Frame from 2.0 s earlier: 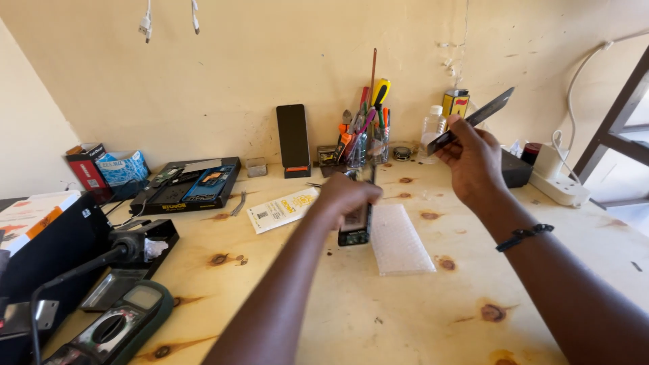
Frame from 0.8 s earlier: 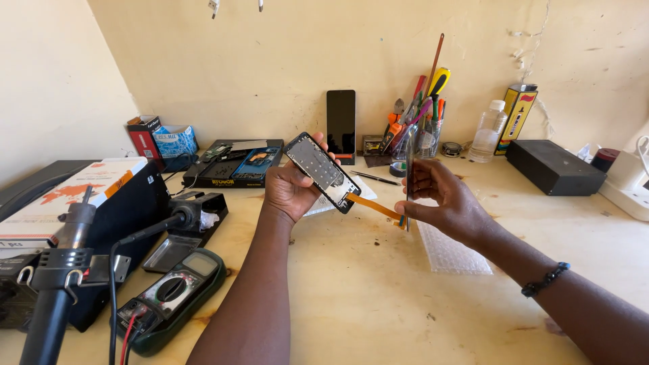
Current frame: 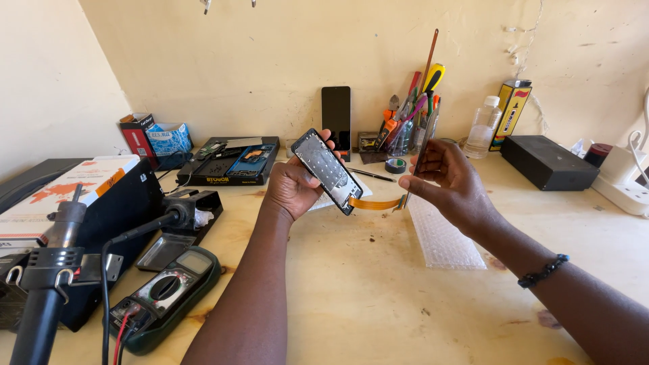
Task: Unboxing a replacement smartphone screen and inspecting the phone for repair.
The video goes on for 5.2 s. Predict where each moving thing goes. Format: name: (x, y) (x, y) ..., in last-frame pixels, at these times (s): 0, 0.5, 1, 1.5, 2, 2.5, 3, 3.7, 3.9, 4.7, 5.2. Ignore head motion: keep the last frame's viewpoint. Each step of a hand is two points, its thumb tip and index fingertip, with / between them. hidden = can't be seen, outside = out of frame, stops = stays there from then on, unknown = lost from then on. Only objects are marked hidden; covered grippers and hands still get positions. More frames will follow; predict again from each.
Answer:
opened smartphone body: (327, 171) (330, 173) (332, 176) (331, 174) (336, 169) (357, 169) (366, 169) (381, 180) (380, 180) (388, 177) (386, 205)
replacement screen with orange flex cable: (422, 158) (439, 144) (445, 141) (430, 154) (414, 164) (404, 171) (375, 169) (386, 179) (385, 180) (391, 176) hidden
left hand: (311, 187)/(328, 133) (315, 189)/(332, 135) (318, 190)/(332, 139) (320, 188)/(330, 138) (326, 185)/(335, 132) (354, 190)/(362, 130) (371, 188)/(375, 127) (385, 194)/(388, 138) (383, 192)/(387, 142) (393, 179)/(384, 150) (390, 161)/(382, 165)
right hand: (401, 184)/(421, 146) (416, 157)/(437, 138) (422, 151)/(444, 137) (406, 170)/(430, 144) (390, 193)/(411, 150) (385, 199)/(406, 150) (378, 198)/(399, 147) (375, 209)/(385, 159) (377, 208)/(385, 161) (386, 201)/(387, 165) (396, 197)/(388, 177)

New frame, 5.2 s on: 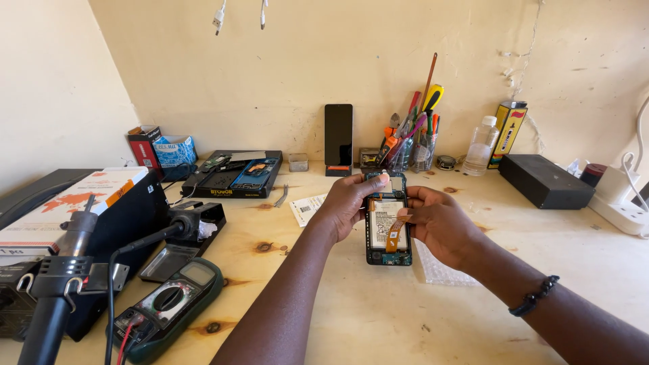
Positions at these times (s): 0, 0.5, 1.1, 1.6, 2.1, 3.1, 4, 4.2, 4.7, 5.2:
opened smartphone body: (387, 219) (388, 216) (376, 204) (375, 209) (370, 219) (388, 235) (392, 218) (408, 212) (388, 207) (383, 209)
left hand: (392, 177)/(384, 180) (378, 158)/(400, 168) (346, 154)/(358, 158) (339, 155)/(358, 167) (328, 155)/(361, 174) (349, 161)/(379, 185) (342, 156)/(369, 179) (388, 159)/(386, 171) (378, 199)/(384, 166) (371, 203)/(378, 166)
right hand: (398, 211)/(390, 191) (397, 202)/(393, 189) (365, 231)/(377, 194) (376, 239)/(374, 200) (371, 221)/(372, 202) (384, 216)/(377, 210) (380, 231)/(377, 201) (395, 215)/(389, 190) (380, 232)/(381, 188) (376, 233)/(377, 190)

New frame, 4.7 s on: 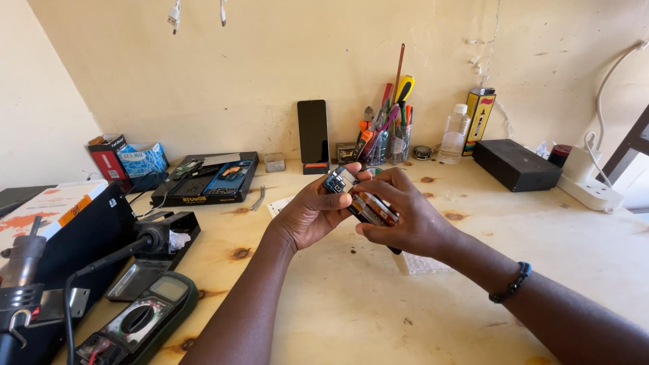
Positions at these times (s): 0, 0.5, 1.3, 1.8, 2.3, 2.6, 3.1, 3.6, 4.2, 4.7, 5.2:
left hand: (352, 198)/(357, 164) (346, 203)/(351, 164) (353, 205)/(354, 158) (352, 203)/(352, 160) (351, 205)/(352, 160) (353, 207)/(356, 158) (353, 210)/(356, 161) (351, 212)/(354, 155) (353, 213)/(354, 157) (353, 210)/(356, 159) (354, 206)/(355, 159)
right hand: (357, 231)/(355, 187) (352, 233)/(351, 189) (352, 223)/(349, 183) (354, 220)/(350, 185) (358, 219)/(353, 185) (361, 209)/(356, 177) (353, 219)/(351, 180) (355, 221)/(349, 188) (359, 219)/(351, 185) (365, 213)/(352, 185) (363, 212)/(351, 183)

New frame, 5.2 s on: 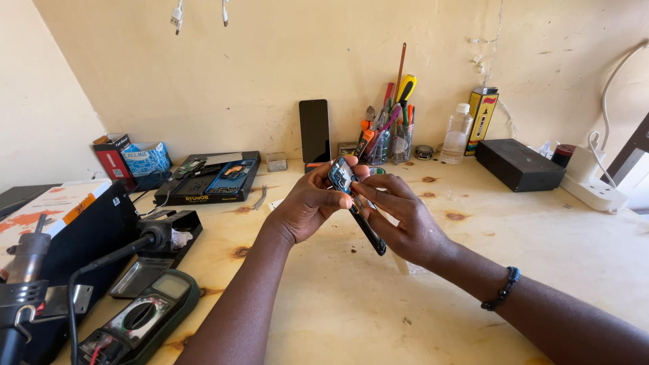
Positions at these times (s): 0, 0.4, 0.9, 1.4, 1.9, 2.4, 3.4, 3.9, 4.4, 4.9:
opened smartphone body: (357, 204) (357, 204) (357, 204) (345, 191) (335, 201) stops
left hand: (355, 204)/(356, 157) (355, 204)/(355, 158) (355, 205)/(356, 158) (338, 184)/(342, 153) (325, 188)/(334, 163) stops
right hand: (364, 210)/(351, 181) (364, 210)/(351, 180) (363, 210)/(351, 180) (345, 192)/(339, 173) (325, 208)/(329, 180) (326, 210)/(328, 180) (326, 220)/(327, 182) (326, 219)/(331, 179) (326, 217)/(329, 176) (329, 205)/(329, 177)

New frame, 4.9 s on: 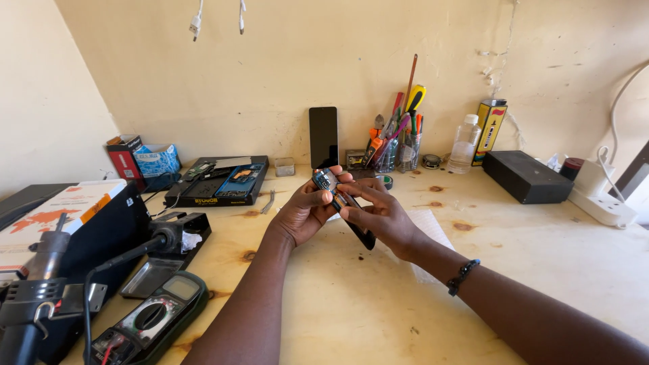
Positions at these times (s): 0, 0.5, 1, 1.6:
opened smartphone body: (345, 206) (345, 205) (343, 203) (327, 197)
left hand: (333, 196)/(340, 169) (335, 198)/(342, 167) (332, 194)/(339, 164) (301, 186)/(322, 152)
right hand: (339, 212)/(339, 183) (337, 213)/(339, 183) (334, 218)/(335, 182) (374, 188)/(367, 184)

